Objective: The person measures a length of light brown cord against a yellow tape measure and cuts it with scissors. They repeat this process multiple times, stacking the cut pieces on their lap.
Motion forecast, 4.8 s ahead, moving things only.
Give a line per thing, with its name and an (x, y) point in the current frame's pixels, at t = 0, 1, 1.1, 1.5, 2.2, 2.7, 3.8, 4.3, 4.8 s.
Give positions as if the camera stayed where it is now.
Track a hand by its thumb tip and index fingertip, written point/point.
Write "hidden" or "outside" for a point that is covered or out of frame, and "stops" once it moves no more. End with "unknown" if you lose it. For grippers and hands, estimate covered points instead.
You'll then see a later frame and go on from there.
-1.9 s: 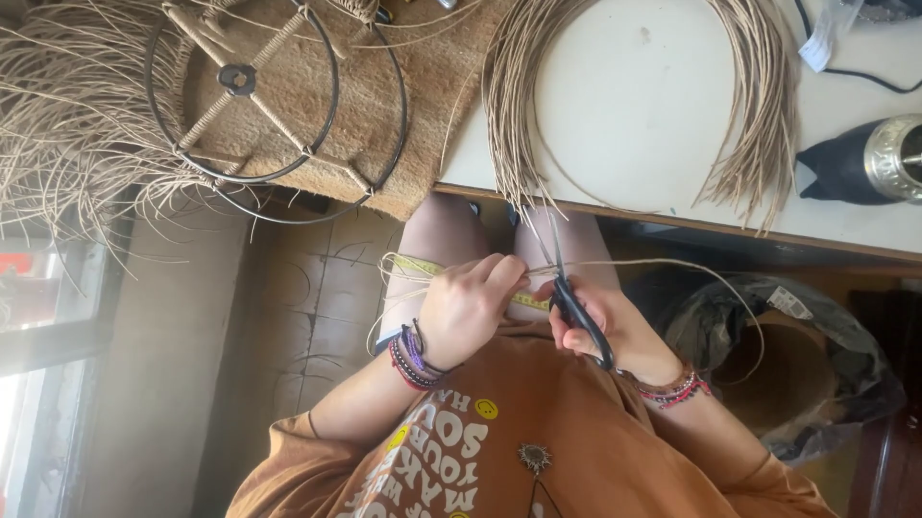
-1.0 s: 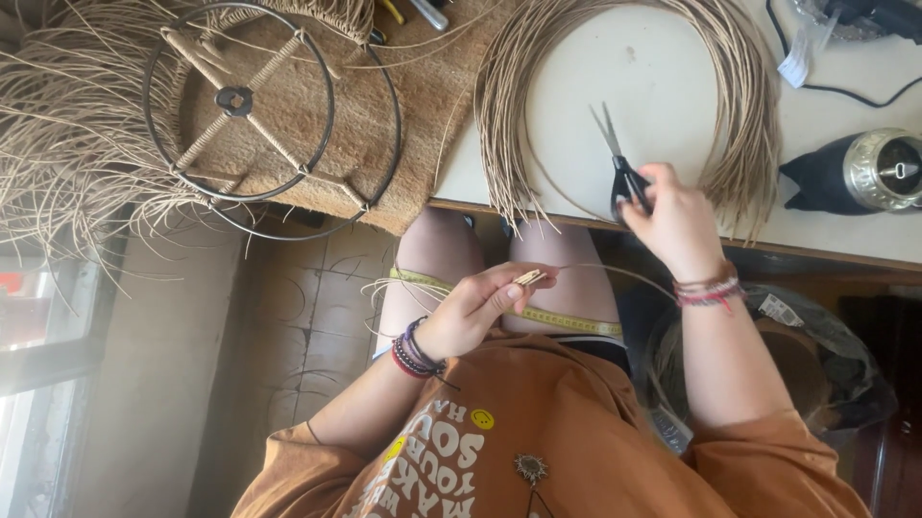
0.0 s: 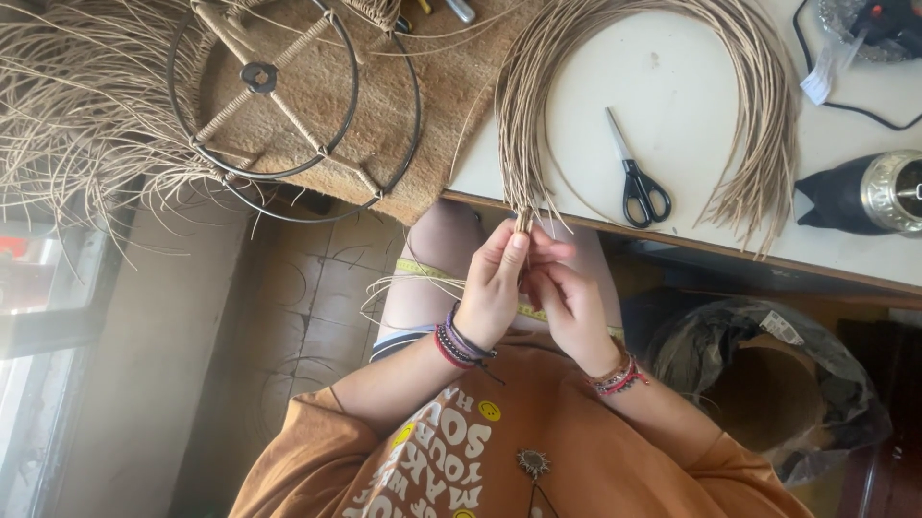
black-handled scissors: (631, 170) (631, 170) (631, 170) (631, 170) (631, 170) (631, 170) (644, 165) (595, 294) (598, 291)
bunch of cut light brown cords: (520, 245) (502, 289) (502, 290) (561, 308) (644, 318) (524, 284) (510, 255) (519, 254) (539, 277)
long light brown cord: (530, 266) (596, 322) (596, 323) hidden hidden (589, 290) (635, 268) (633, 273) (633, 277)
left hand: (520, 233)/(548, 245) (328, 206)/(351, 212) (330, 202)/(360, 202) (563, 345)/(566, 283) (528, 352)/(521, 255) (457, 288)/(452, 286) (519, 254)/(511, 273) (526, 259)/(513, 267) (543, 289)/(537, 316)
right hand: (533, 269)/(520, 291) (606, 330)/(595, 334) (611, 330)/(588, 314) (566, 321)/(558, 317) (573, 317)/(556, 299) (620, 300)/(603, 282) (647, 204)/(664, 170) (581, 347)/(570, 304) (589, 321)/(560, 324)

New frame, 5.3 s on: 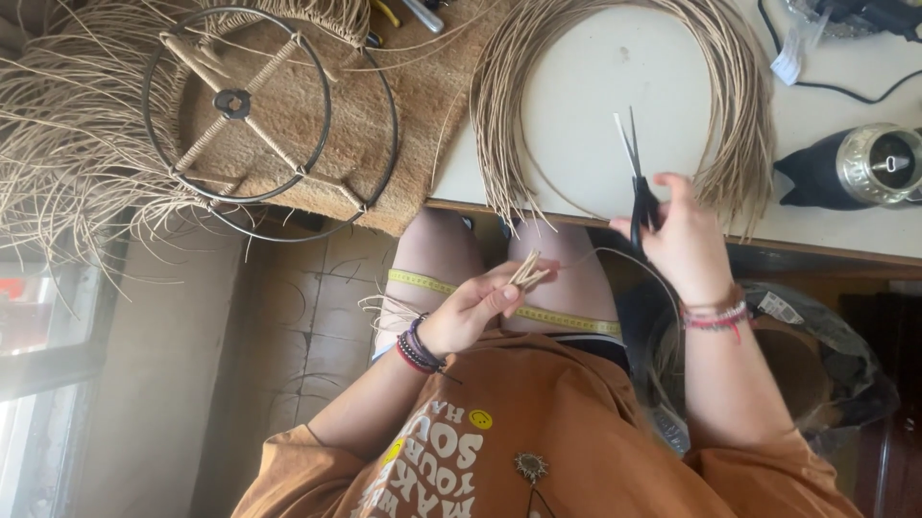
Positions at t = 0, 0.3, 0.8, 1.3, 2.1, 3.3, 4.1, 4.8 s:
black-handled scissors: (640, 184) (622, 169) (613, 143) stops
yellow tape measure: (529, 312) (529, 312) (529, 312) (529, 312) (529, 312) (493, 284) (530, 335) (535, 334)
bunch of cut light brown cords: (516, 281) (524, 314) (534, 278) (588, 236) outside hidden hidden hidden
long light brown cord: (634, 260) (632, 277) (594, 296) hidden hidden (524, 271) (548, 283) (554, 283)
left hand: (517, 287)/(507, 323) (526, 320)/(506, 349) (536, 290)/(550, 313) (490, 312)/(502, 285) (532, 165)/(506, 92) (461, 321)/(456, 308) (503, 342)/(508, 330) (508, 330)/(509, 319)
right hand: (618, 219)/(658, 182) (617, 203)/(653, 172) (524, 319)/(531, 284) (700, 254)/(684, 242) (713, 247)/(723, 197) (543, 277)/(540, 287) (569, 299)/(561, 307) (572, 297)/(566, 299)

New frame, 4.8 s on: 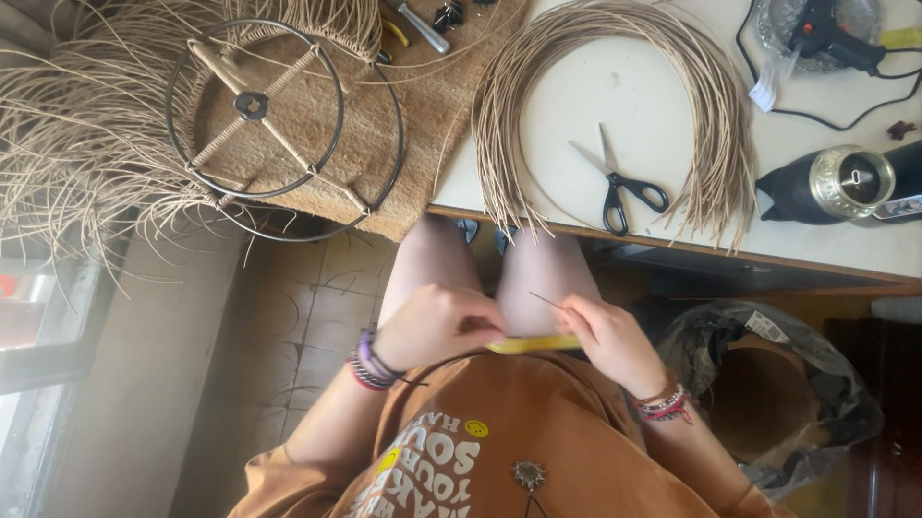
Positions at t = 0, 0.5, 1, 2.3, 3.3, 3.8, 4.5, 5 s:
yellow tape measure: (530, 344) (527, 307) (533, 289) (477, 276) (490, 312) (505, 325) (510, 307) (507, 307)
long light brown cord: (547, 301) (551, 288) (546, 291) (560, 313) (570, 324) (525, 324) (576, 319) (586, 323)
left hand: (506, 340)/(507, 330) (497, 295)/(497, 283) (535, 297)/(537, 265) (380, 227)/(376, 227) (396, 295)/(388, 300) (512, 314)/(504, 299) (444, 296)/(444, 298) (395, 296)/(388, 307)
right hand: (564, 313)/(558, 316) (565, 301)/(557, 295) (551, 300)/(550, 305) (585, 321)/(578, 320) (610, 329)/(601, 334) (540, 329)/(536, 331) (612, 323)/(604, 323) (622, 329)/(613, 329)

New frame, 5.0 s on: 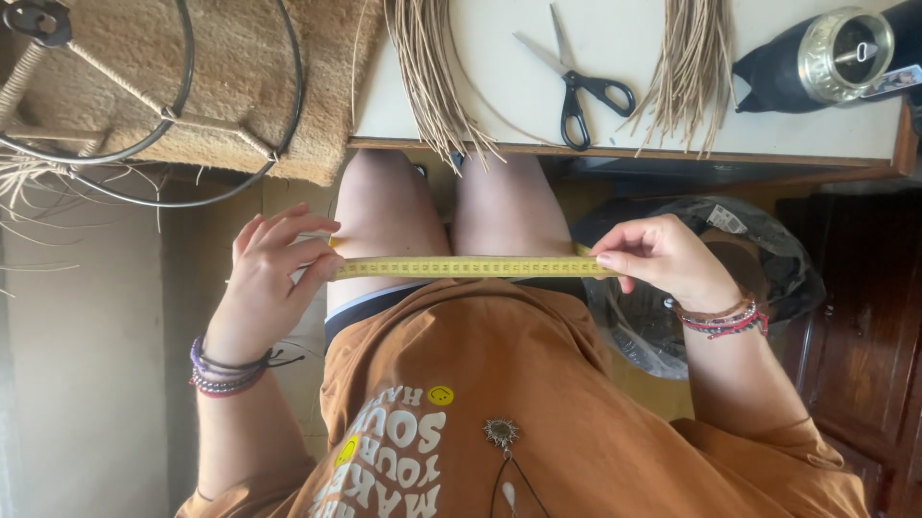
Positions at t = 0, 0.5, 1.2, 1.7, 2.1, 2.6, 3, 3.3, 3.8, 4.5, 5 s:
black-handled scissors: (572, 79) (572, 79) (572, 79) (572, 79) (572, 79) (572, 79) (576, 127) (606, 127) (517, 273) (509, 271) (573, 103)
yellow tape measure: (470, 266) (473, 264) (476, 283) (466, 300) stops
long light brown cord: (562, 260) (563, 259) (556, 268) (530, 245) (544, 262) (560, 240) (555, 236) (557, 236) (558, 246) (554, 247) (582, 265)
left hand: (337, 260)/(332, 272) (331, 260)/(326, 274) (347, 286)/(329, 310) (404, 253)/(404, 223) (534, 265)/(532, 264) (497, 233)/(493, 242) (465, 221)/(469, 230) (460, 217)/(466, 226) (467, 232)/(477, 250) (487, 260)/(485, 290) (487, 269)/(480, 296)
right hand: (600, 261)/(590, 260) (603, 259)/(596, 260) (588, 271)/(586, 270) (587, 255)/(585, 255) (552, 263)/(550, 265) (574, 184)/(574, 163) (582, 169)/(599, 145) (576, 177)/(601, 129) (510, 319)/(504, 275) (501, 304)/(503, 298) (583, 139)/(598, 109)

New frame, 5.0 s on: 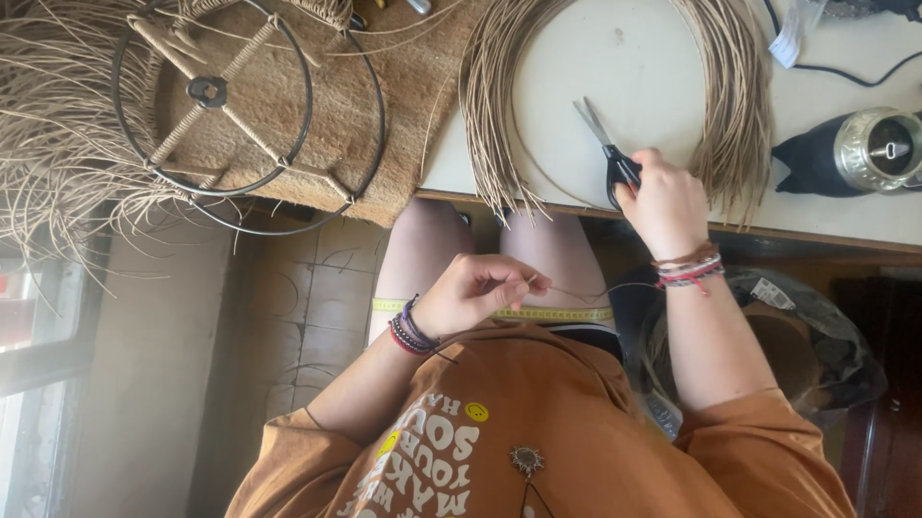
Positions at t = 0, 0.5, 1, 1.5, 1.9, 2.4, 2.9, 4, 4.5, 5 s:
long light brown cord: (612, 289) (554, 255) (638, 324) (527, 265) (717, 321) (719, 317) (554, 287) (539, 287) (544, 292) (578, 262)
thin bunch of cut light brown cords: (519, 282) (509, 234) (500, 304) (520, 244) (518, 258) (541, 309) (503, 287) (519, 288) (501, 293) (488, 253)
left hand: (526, 285)/(516, 311) (511, 240)/(514, 254) (527, 238)/(527, 234) (529, 237)/(524, 250) (458, 210)/(463, 201) (538, 300)/(525, 307) (468, 300)/(463, 232) (513, 290)/(505, 300) (458, 292)/(471, 282) (493, 256)/(488, 270)
right hand: (620, 187)/(635, 162) (559, 269)/(545, 283) (530, 268)/(516, 271) (534, 267)/(514, 278) (581, 284)/(568, 295) (553, 308)/(549, 315) (577, 293)/(571, 297) (559, 286)/(554, 293) (575, 289)/(569, 297) (610, 197)/(615, 177)

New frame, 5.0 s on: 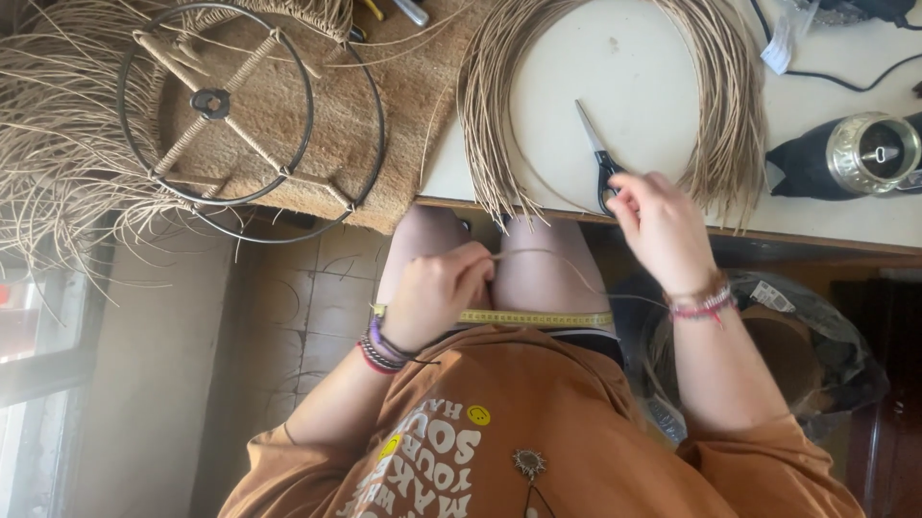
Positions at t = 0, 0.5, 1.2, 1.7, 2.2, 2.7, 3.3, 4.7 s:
black-handled scissors: (604, 158) (621, 162) (553, 290) (556, 300) (605, 151) (586, 153) stops
long light brown cord: (576, 268) (570, 272) (590, 272) (632, 291) (595, 289) (535, 255) (626, 311) (551, 286)
thin bunch of cut light brown cords: (487, 259) (481, 259) (515, 274) (524, 299) (517, 296) (482, 221) (512, 232) (518, 272)
left hand: (492, 262)/(487, 277) (477, 262)/(481, 269) (511, 272)/(510, 289) (522, 302)/(524, 328) (513, 302)/(517, 322) (477, 230)/(501, 242) (507, 230)/(529, 221) (490, 242)/(433, 178)
right hand: (607, 203)/(612, 183) (621, 204)/(638, 171) (549, 351)/(528, 298) (561, 345)/(542, 331) (618, 181)/(623, 160) (544, 258)/(524, 263) (518, 245)/(505, 250) (588, 289)/(578, 296)

